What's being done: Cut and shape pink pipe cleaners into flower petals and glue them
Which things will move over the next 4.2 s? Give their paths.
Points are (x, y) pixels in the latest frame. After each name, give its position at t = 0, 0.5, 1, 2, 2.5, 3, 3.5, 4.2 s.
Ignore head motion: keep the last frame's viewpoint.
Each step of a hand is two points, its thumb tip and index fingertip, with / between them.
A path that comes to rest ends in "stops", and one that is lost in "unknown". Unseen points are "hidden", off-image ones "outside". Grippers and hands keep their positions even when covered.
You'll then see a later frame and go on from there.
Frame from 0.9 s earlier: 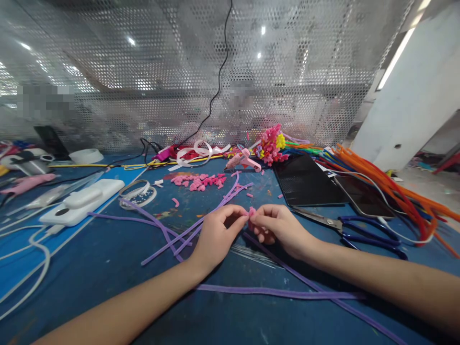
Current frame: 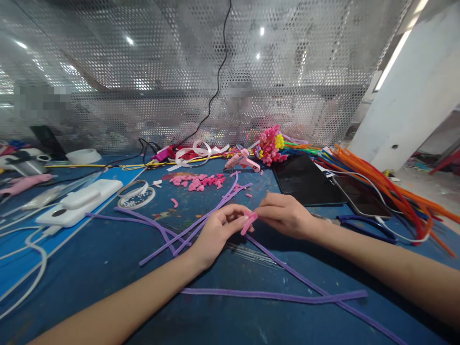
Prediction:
short pink pipe cleaner: (249, 222) (258, 214) (253, 223) (253, 225) (251, 216) (250, 224) (251, 224) (250, 228)
left hand: (252, 218)/(254, 218) (257, 224)/(254, 227) (251, 222)/(253, 229) (250, 219)/(248, 221) (247, 227)/(244, 226) (249, 232)/(244, 235) stops
right hand: (260, 217)/(255, 219) (273, 198)/(278, 207) (260, 221)/(256, 225) (262, 228)/(260, 235) (254, 229)/(248, 230) (254, 231)/(251, 239) (253, 233)/(249, 237) (253, 235)/(250, 235)

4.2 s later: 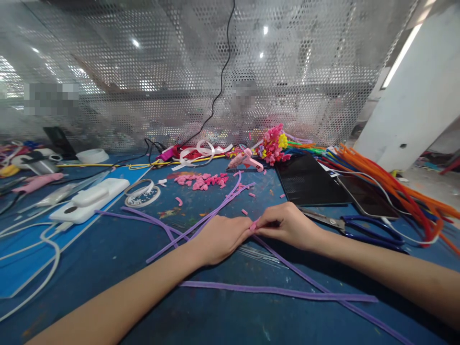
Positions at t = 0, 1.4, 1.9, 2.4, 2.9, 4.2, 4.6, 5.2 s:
short pink pipe cleaner: (253, 226) (256, 222) (258, 223) (260, 224) (258, 220) (237, 197) (233, 201) (233, 197)
blue-handled scissors: (351, 227) (351, 227) (351, 227) (351, 227) (351, 227) (334, 224) (275, 226) (289, 211)
left hand: (254, 231)/(249, 235) (253, 225)/(252, 231) (254, 226)/(252, 234) (255, 234)/(259, 225) (258, 219)/(256, 229) (238, 201)/(237, 201) (241, 206)/(239, 204) (239, 199)/(238, 198)
right hand: (256, 233)/(254, 234) (264, 228)/(269, 239) (262, 228)/(266, 234) (262, 226)/(272, 228) (264, 224)/(270, 234) (317, 230)/(330, 229) (260, 229)/(280, 238) (273, 215)/(300, 230)

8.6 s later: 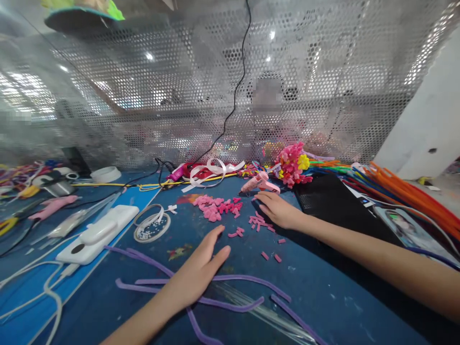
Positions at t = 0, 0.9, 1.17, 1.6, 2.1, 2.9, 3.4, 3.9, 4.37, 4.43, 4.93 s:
pink pipe cleaner offcuts: (260, 224) (273, 260) (279, 257) (279, 254) (275, 255) (242, 137) hidden hidden hidden hidden hidden
left hand: (227, 248)/(227, 227) (233, 267)/(240, 264) (241, 289)/(247, 291) (237, 271)/(245, 275) (248, 323)/(262, 310) (243, 338)/(259, 320) (197, 193)/(203, 191) (250, 243)/(249, 237) (250, 235)/(247, 241) (250, 234)/(248, 238) (270, 257)/(279, 242)
right hand: (262, 209)/(253, 201) (278, 255)/(260, 253) (251, 228)/(234, 220) (268, 241)/(255, 237) (279, 267)/(273, 259) (235, 159)/(241, 159) (270, 177)/(265, 170) (298, 218)/(303, 219) (295, 200)/(297, 201) (292, 200)/(294, 203) (258, 229)/(260, 229)

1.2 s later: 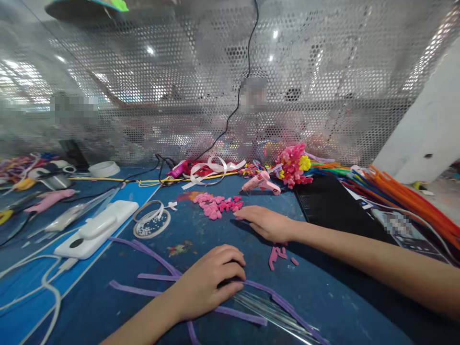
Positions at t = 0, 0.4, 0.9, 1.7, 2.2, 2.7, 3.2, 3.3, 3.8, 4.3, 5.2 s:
pink pipe cleaner offcuts: (280, 255) (280, 252) (275, 253) (249, 135) hidden hidden hidden hidden hidden hidden hidden
pile of pink petals: (217, 205) (217, 205) (217, 205) (217, 205) (217, 205) (217, 205) (217, 205) (217, 205) (217, 205) (217, 205) (235, 245)
left hand: (242, 286)/(248, 287) (239, 268)/(246, 271) (249, 318)/(263, 306) (245, 333)/(261, 315) (199, 190)/(204, 188) (252, 241)/(250, 235) (251, 233)/(248, 238) (252, 231)/(249, 236) (272, 254)/(282, 240) (206, 193)/(210, 190) (228, 262)/(238, 232)
right hand: (252, 226)/(235, 217) (270, 239)/(257, 235) (279, 265)/(273, 257) (241, 157)/(246, 157) (274, 176)/(268, 169) (298, 217)/(303, 218) (296, 200)/(298, 201) (293, 200)/(295, 203) (260, 227)/(262, 227) (275, 158)/(285, 129) (254, 246)/(239, 240)

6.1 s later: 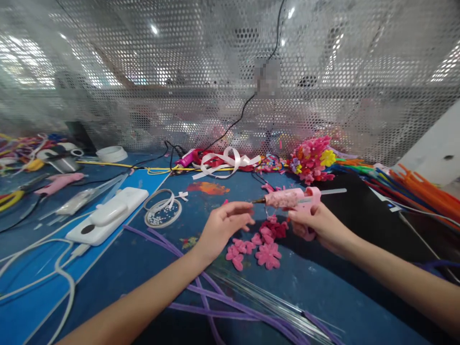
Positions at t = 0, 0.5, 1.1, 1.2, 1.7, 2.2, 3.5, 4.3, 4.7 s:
light pink glue gun: (293, 199) (294, 205) (331, 163) (305, 175) (277, 193) (270, 202) (213, 130) (237, 152) (238, 155)
pink pipe cleaner offcuts: (272, 188) (272, 188) (272, 188) (272, 188) (272, 188) (272, 188) (269, 191) (290, 215) (284, 153)
left hand: (249, 214)/(251, 207) (249, 212)/(248, 212) (196, 185)/(195, 186) (197, 193)/(196, 194) (228, 210)/(231, 201) (220, 194)/(223, 189) (211, 137)/(206, 127) (233, 159)/(231, 149) (235, 163)/(233, 152)
right hand: (287, 212)/(299, 226) (289, 221)/(303, 235) (312, 176)/(317, 178) (299, 188)/(303, 186) (288, 211)/(280, 190) (283, 222)/(269, 202) (265, 206)/(263, 182) (299, 226)/(289, 220) (288, 166)/(278, 165)

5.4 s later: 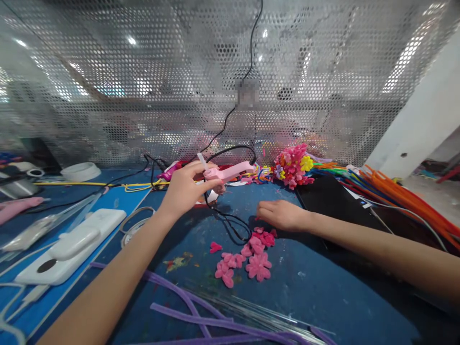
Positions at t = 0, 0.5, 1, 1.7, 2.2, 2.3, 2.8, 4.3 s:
light pink glue gun: (224, 173) (226, 178) (225, 180) (204, 154) (199, 156) (200, 157) (224, 170) (247, 192)
pile of pink petals: (249, 256) (248, 258) (203, 273) (284, 234) (186, 287) (183, 287) (263, 258) (319, 270)
left hand: (221, 182)/(220, 170) (218, 184)/(225, 174) (217, 185)/(221, 174) (201, 167)/(197, 155) (197, 168)/(193, 159) (198, 169)/(194, 159) (216, 178)/(218, 166) (245, 201)/(248, 187)
right hand: (263, 221)/(260, 223) (262, 237)/(256, 220) (206, 297)/(187, 261) (278, 246)/(269, 226) (197, 308)/(173, 296) (197, 300)/(185, 295) (259, 306)/(242, 303) (248, 205)/(248, 196)

